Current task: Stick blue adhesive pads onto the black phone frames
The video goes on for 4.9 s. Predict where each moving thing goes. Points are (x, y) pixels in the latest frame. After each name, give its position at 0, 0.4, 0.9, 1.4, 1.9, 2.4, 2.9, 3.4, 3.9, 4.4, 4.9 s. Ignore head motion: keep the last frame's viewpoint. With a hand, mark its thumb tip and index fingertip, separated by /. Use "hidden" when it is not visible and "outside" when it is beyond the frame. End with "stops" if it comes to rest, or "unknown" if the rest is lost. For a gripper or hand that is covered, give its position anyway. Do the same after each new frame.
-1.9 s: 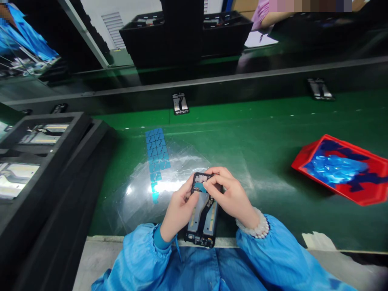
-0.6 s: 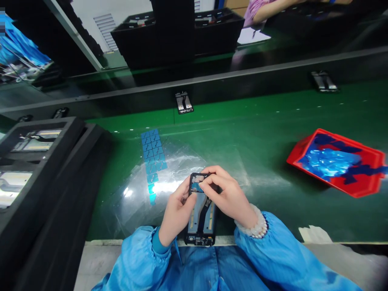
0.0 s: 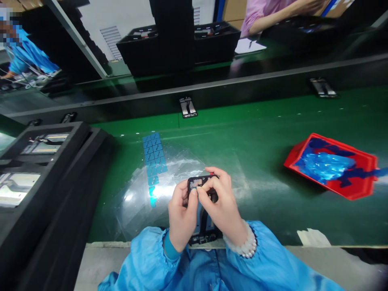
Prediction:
black phone frame: (204, 210) (201, 209) (202, 209) (205, 208) (208, 210) (205, 210) (205, 209) (202, 201) (208, 207) (208, 205) (211, 218)
left hand: (194, 189)/(194, 181) (188, 190)/(188, 178) (190, 192)/(185, 171) (195, 193)/(189, 170) (200, 197)/(194, 171) (200, 193)/(199, 172) (197, 195)/(195, 173) (193, 187)/(188, 168) (200, 193)/(194, 173) (200, 197)/(194, 176) (204, 200)/(202, 181)
right hand: (201, 188)/(205, 195) (202, 188)/(208, 171) (204, 190)/(204, 177) (204, 190)/(206, 175) (203, 186)/(209, 176) (203, 190)/(198, 187) (202, 186)/(201, 188) (357, 146)/(356, 154) (215, 194)/(203, 185) (224, 193)/(215, 181) (217, 200)/(206, 197)

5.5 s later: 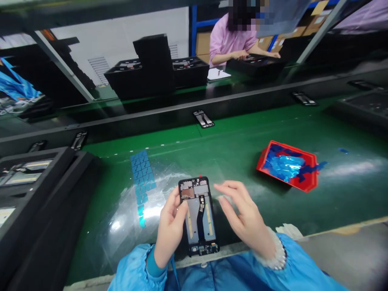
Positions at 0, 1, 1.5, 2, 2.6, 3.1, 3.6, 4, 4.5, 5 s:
black phone frame: (198, 215) (192, 121) stops
black phone frame: (204, 119) (209, 115) (201, 120) (199, 185) (199, 185) (199, 185) (199, 185) (197, 189) (191, 222) (192, 223)
blue adhesive pad: hidden hidden hidden (144, 219) (155, 215) (166, 211) (179, 212) (183, 205) (187, 198) (184, 200)
left hand: (186, 200)/(183, 184) (171, 182)/(169, 174) (129, 185)/(134, 181) (146, 228)/(144, 207) (144, 230)/(144, 212) (157, 211)/(162, 208) (170, 205)/(171, 205) (176, 197)/(170, 188) (182, 205)/(180, 187) (183, 207)/(179, 187)
right hand: (219, 202)/(209, 193) (195, 119)/(199, 117) (198, 129)/(212, 123) (169, 209)/(169, 202) (137, 219)/(139, 222) (169, 212)/(170, 219) (184, 210)/(186, 219) (199, 205)/(210, 176) (192, 196)/(194, 200) (188, 196)/(189, 203)

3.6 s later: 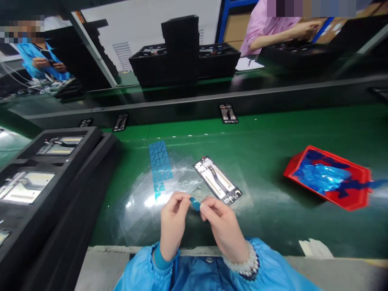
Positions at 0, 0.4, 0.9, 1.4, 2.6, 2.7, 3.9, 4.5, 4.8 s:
black phone frame: (217, 181) (214, 184) (206, 215) (207, 216) stops
blue adhesive pad: (195, 204) (199, 198) (204, 191) (200, 193) (200, 195) (200, 195) (199, 198) stops
left hand: (187, 196)/(187, 196) (192, 189)/(185, 179) (199, 197)/(197, 179) (198, 199)/(195, 179) (201, 197)/(202, 184) (199, 194)/(202, 185) (197, 197)/(198, 191) (193, 197)/(193, 186) (197, 200)/(195, 184)
right hand: (202, 203)/(203, 211) (214, 200)/(230, 174) (210, 190)/(211, 195) (205, 189)/(206, 197) (206, 191)/(206, 199) (206, 191)/(207, 199) (207, 198)/(205, 200) (207, 195)/(210, 187) (205, 196)/(212, 188)

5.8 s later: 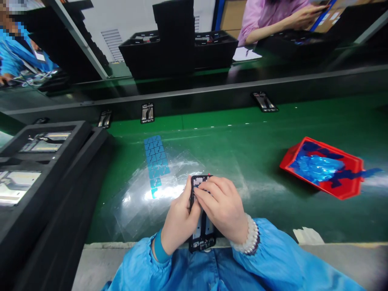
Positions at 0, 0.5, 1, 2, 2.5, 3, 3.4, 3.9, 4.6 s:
black phone frame: (202, 213) (205, 209) (196, 201) (212, 111) (215, 108) stops
black phone frame: (147, 112) (147, 112) (147, 112) (147, 112) (150, 106) (204, 171) (213, 175) stops
blue adhesive pad: (196, 191) (216, 190) (330, 172) hidden hidden hidden hidden hidden hidden
blue adhesive pad: hidden hidden hidden hidden hidden (145, 191) (145, 191) (159, 192) (183, 195)
left hand: (196, 199)/(189, 176) (192, 195)/(183, 174) (187, 188)/(182, 173) (164, 173)/(165, 164) (164, 174)/(168, 165) (150, 185)/(152, 175) (158, 195)/(156, 180) (152, 192)/(155, 191) (177, 193)/(183, 190)
right hand: (199, 194)/(194, 192) (233, 186)/(229, 189) (301, 160)/(293, 154) (210, 100)/(213, 99) (153, 114)/(160, 109) (213, 185)/(220, 162) (166, 190)/(165, 190) (144, 190)/(145, 192) (192, 197)/(192, 209)

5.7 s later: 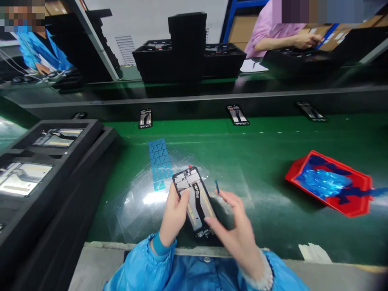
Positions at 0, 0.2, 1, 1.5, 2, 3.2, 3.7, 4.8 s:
black phone frame: (195, 204) (201, 218) (204, 215) (204, 215) (206, 216) (205, 216) (206, 216) (202, 215)
blue adhesive pad: (217, 187) (207, 191) (197, 193) (197, 194) stops
left hand: (190, 190)/(186, 177) (196, 198)/(188, 177) (199, 198)/(193, 179) (193, 194)/(193, 180) (195, 195)/(192, 184) (195, 199)/(190, 187) (194, 198)/(189, 185) (191, 196)/(188, 178)
right hand: (211, 211)/(217, 192) (214, 193)/(213, 199) (203, 193)/(203, 198) (204, 193)/(202, 198) (205, 194)/(204, 201) (208, 197)/(205, 197) (207, 193)/(203, 198) (204, 196)/(208, 180)

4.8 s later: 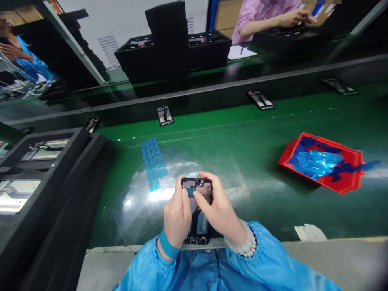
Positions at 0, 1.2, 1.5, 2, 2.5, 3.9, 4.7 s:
black phone frame: (197, 210) (197, 216) (195, 212) (196, 211) (194, 204) (197, 209) (219, 115)
left hand: (183, 193)/(180, 176) (194, 201)/(188, 177) (192, 199)/(188, 180) (191, 201)/(188, 182) (186, 192)/(178, 178) (193, 196)/(187, 182) (181, 191)/(176, 178)
right hand: (197, 191)/(199, 175) (200, 181)/(195, 179) (196, 191)/(192, 188) (192, 190)/(191, 192) (341, 151)/(328, 146) (200, 195)/(189, 188) (216, 109)/(216, 110)

